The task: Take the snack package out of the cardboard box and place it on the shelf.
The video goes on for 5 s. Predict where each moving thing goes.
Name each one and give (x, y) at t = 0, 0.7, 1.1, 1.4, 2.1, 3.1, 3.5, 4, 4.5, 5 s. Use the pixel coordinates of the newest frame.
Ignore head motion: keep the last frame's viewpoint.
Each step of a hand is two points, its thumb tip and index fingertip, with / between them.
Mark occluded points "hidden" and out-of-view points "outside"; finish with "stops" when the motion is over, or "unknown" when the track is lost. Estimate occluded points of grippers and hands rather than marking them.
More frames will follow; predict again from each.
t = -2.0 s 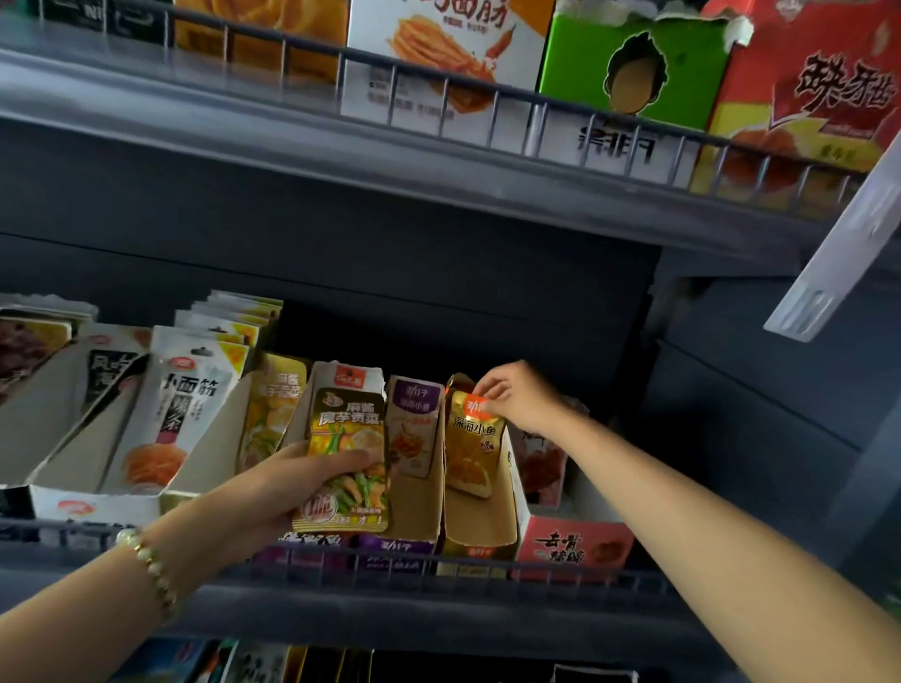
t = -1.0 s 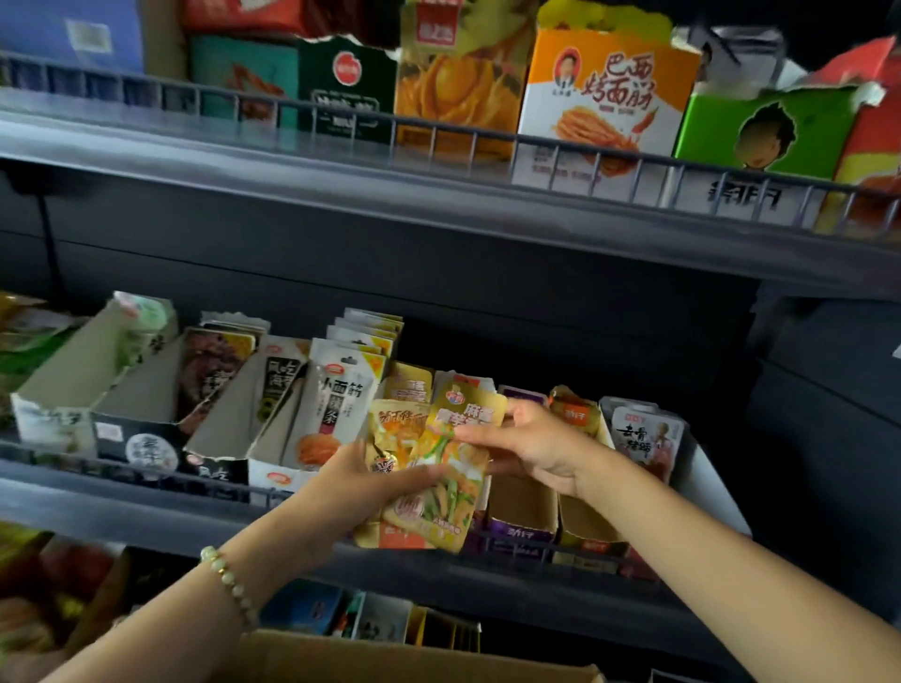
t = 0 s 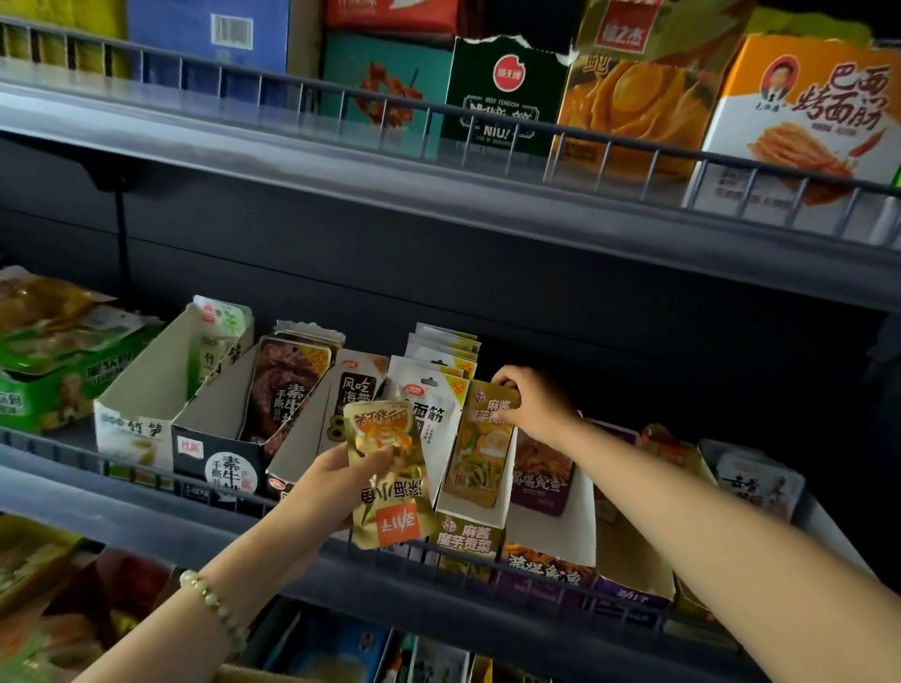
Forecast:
gold fish snack packet: (387, 473) (506, 478) (683, 489) (780, 512) (680, 499) stops
left hand: (393, 449)/(399, 455) (491, 450)/(490, 468) (658, 478)/(657, 482) (773, 522)/(767, 532) (696, 576)/(675, 562) (684, 665)/(639, 554) outside outside outside outside
right hand: (490, 414)/(492, 386) (545, 503)/(531, 475) (722, 507)/(689, 482) (805, 518)/(785, 505) (678, 483)/(670, 458) (735, 626)/(706, 527) outside outside outside outside

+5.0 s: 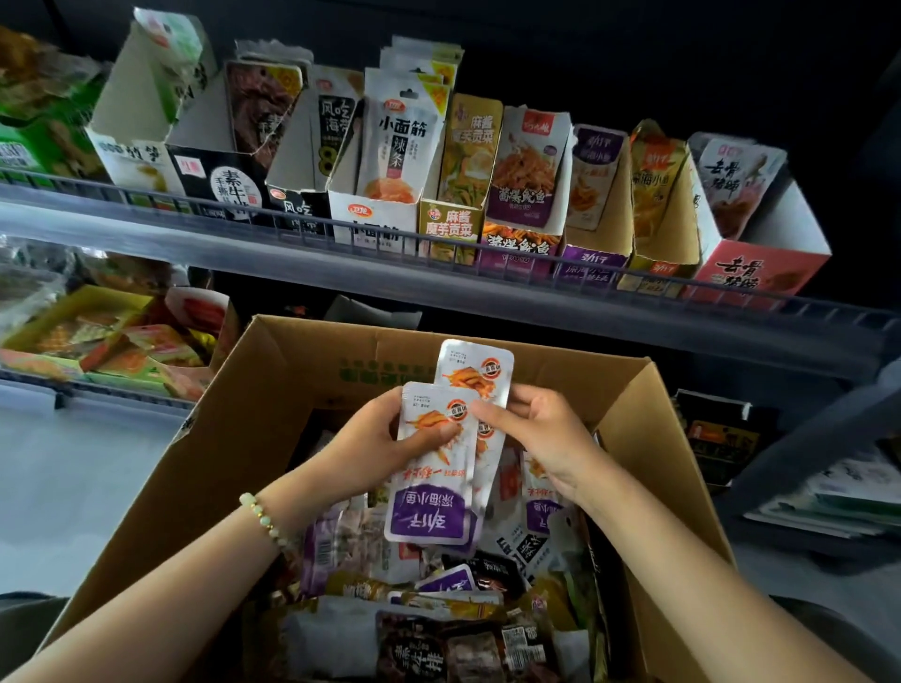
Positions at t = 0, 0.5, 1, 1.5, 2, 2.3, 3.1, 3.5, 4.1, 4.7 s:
stack of purple-and-white fish snack packets: (443, 451) (420, 390) (453, 503) (469, 412) (448, 444) (449, 452) (471, 408) (456, 441) (567, 370) (678, 252)
left hand: (455, 426)/(451, 407) (418, 368)/(417, 365) (445, 521)/(444, 495) (428, 384)/(442, 398) (464, 455)/(454, 393) (460, 451)/(467, 407) (460, 411)/(473, 431) (453, 381)/(494, 445) (572, 324)/(571, 377) (675, 278)/(653, 276)
right hand: (467, 410)/(467, 397) (442, 422)/(446, 391) (467, 492)/(460, 463) (481, 395)/(489, 359) (438, 426)/(461, 366) (443, 429)/(452, 384) (490, 374)/(487, 348) (465, 413)/(469, 351) (574, 344)/(573, 282) (689, 247)/(664, 201)

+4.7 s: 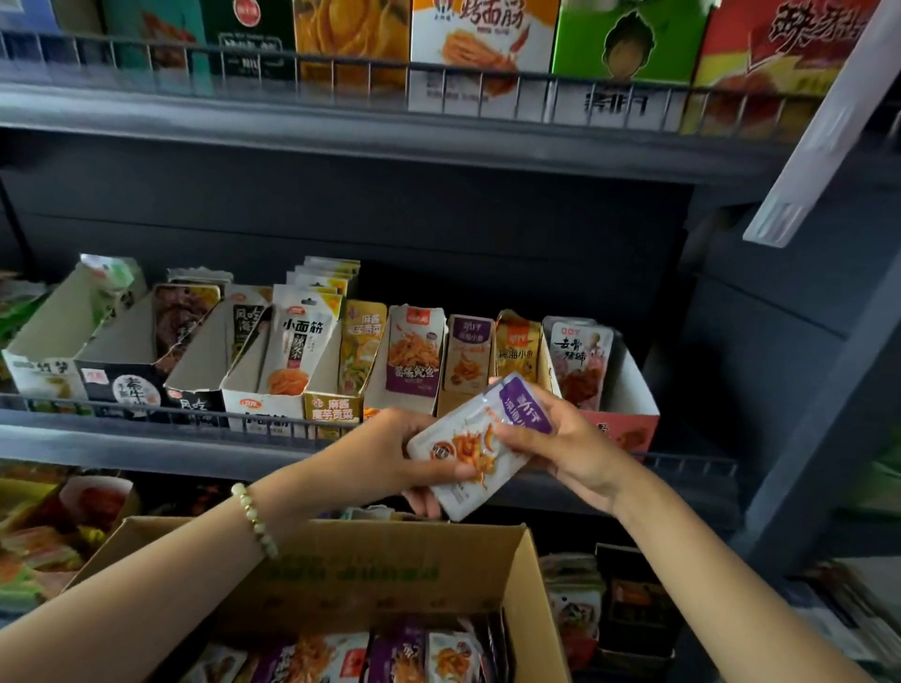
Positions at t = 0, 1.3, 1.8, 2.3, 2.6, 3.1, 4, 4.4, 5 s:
stack of purple-and-white fish snack packets: (477, 448) (467, 373) (465, 360) (467, 358) stops
pair of purple-and-white fish snack packets: (453, 659) (453, 659) (453, 659) (453, 659) (453, 659) (453, 659) outside outside (313, 670)
purple-and-white squid snack packet: hidden hidden hidden hidden hidden hidden (393, 657) (419, 644) (263, 639)
left hand: (473, 473)/(468, 466) (458, 398)/(449, 395) (455, 399)/(443, 402) (455, 400)/(441, 403) (455, 400)/(441, 404) (429, 417)/(433, 380) (403, 664)/outside (450, 658)/(438, 671) (305, 622)/(311, 604)
right hand: (496, 438)/(488, 393) (460, 374)/(455, 335) (466, 355)/(461, 313) (468, 350)/(458, 310) (471, 354)/(459, 313) (463, 387)/(455, 353) outside/(438, 660) outside/(444, 668) (326, 645)/(365, 563)

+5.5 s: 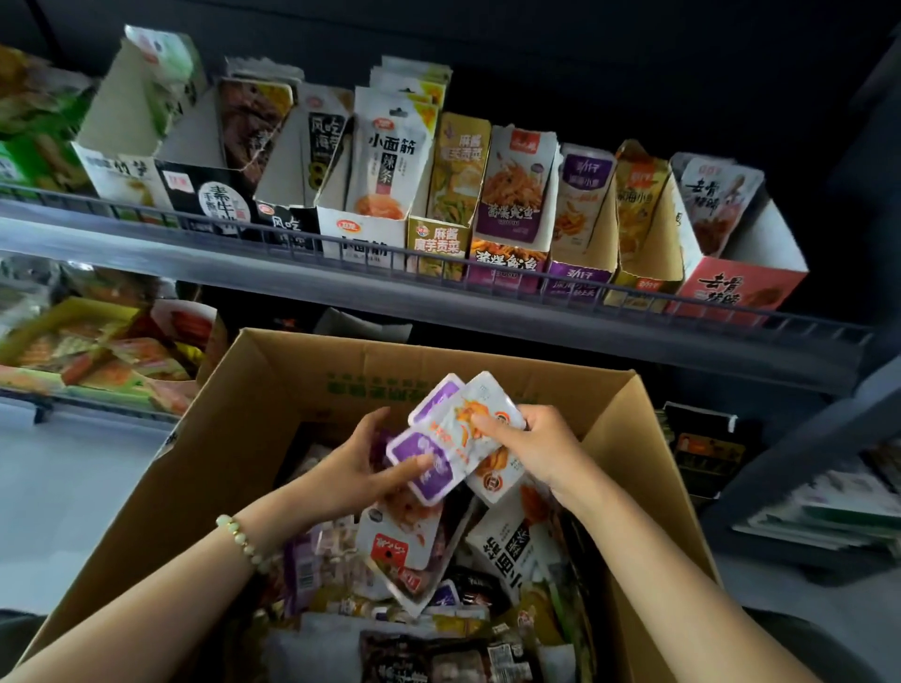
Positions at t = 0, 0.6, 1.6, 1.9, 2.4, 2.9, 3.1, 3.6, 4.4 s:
pair of purple-and-white fish snack packets: (456, 437) (436, 418) (458, 448) (467, 414) (543, 327) (655, 225) (663, 180) (585, 219) (584, 194)
left hand: (434, 466)/(398, 408) (396, 397)/(401, 404) (436, 466)/(447, 465) (428, 422)/(444, 418) (483, 299)/(492, 310) (584, 200)/(586, 215) (575, 225)/(567, 205) (572, 256)/(565, 247) (574, 261)/(557, 250)
right hand: (470, 417)/(474, 434) (448, 453)/(440, 414) (470, 428)/(465, 403) (490, 398)/(479, 380) (569, 320)/(554, 303) (671, 212)/(667, 202) (668, 167)/(683, 149) (569, 220)/(566, 176) (584, 193)/(579, 142)

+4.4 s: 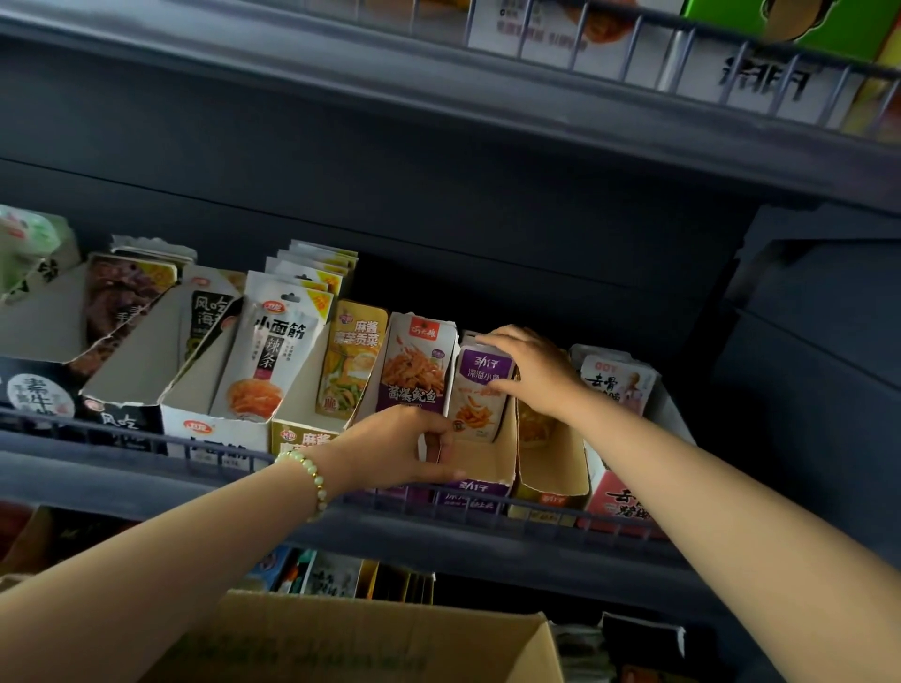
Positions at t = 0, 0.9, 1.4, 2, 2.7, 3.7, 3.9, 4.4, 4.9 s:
left hand: (467, 474)/(448, 459) outside outside outside outside outside outside outside outside
right hand: (486, 383)/(479, 332) outside/(332, 678) outside outside outside outside outside outside (323, 682)/outside

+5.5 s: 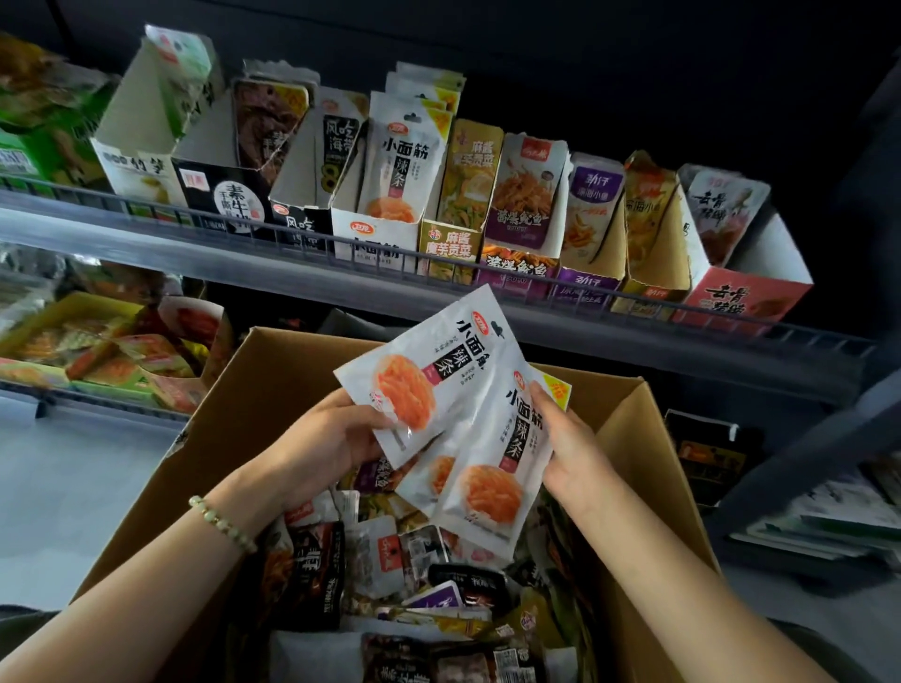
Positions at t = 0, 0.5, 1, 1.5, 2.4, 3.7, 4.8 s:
bunch of white spicy gluten strip packets: (486, 430) (479, 459) (422, 513) (443, 409) (442, 88) (387, 166) (387, 166)
left hand: (398, 421)/(414, 382) (444, 434)/(451, 431) (432, 543)/(430, 502) (434, 445)/(424, 409) (357, 185)/(356, 180) (309, 265)/(310, 238) (258, 434)/(240, 380)
right hand: (520, 384)/(510, 387) (507, 398)/(501, 397) (442, 515)/(450, 453) (442, 436)/(453, 405) (422, 107)/(441, 91) (403, 202)/(395, 135) (318, 561)/(331, 543)

